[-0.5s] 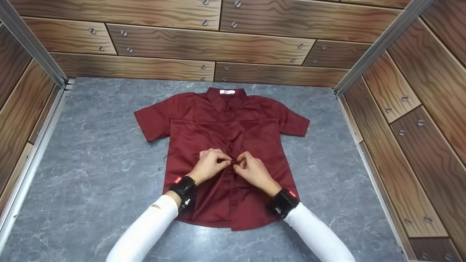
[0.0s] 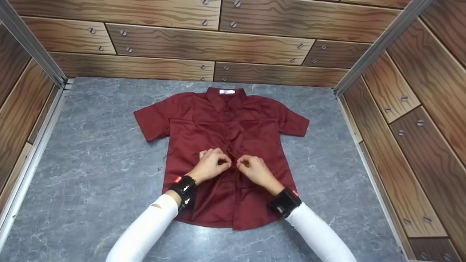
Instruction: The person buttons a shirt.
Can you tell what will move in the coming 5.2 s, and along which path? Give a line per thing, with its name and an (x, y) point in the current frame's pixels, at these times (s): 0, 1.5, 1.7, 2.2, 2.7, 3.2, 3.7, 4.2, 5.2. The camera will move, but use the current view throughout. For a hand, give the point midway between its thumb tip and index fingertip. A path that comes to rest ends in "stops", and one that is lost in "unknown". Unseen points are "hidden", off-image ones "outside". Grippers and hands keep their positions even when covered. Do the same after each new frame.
left hand: (238, 167) (237, 169) (237, 168) (238, 168) (237, 166) (237, 167) (235, 167) (235, 167) (220, 172)

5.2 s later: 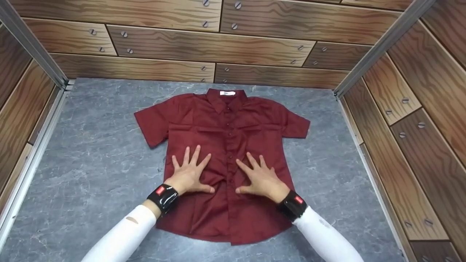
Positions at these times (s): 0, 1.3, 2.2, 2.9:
dark red short-sleeved shirt: (228, 157) (228, 167) (228, 159) (228, 159)
left hand: (220, 174) (180, 150) (183, 137) (188, 144)
right hand: (244, 177) (288, 153) (292, 140) (285, 140)

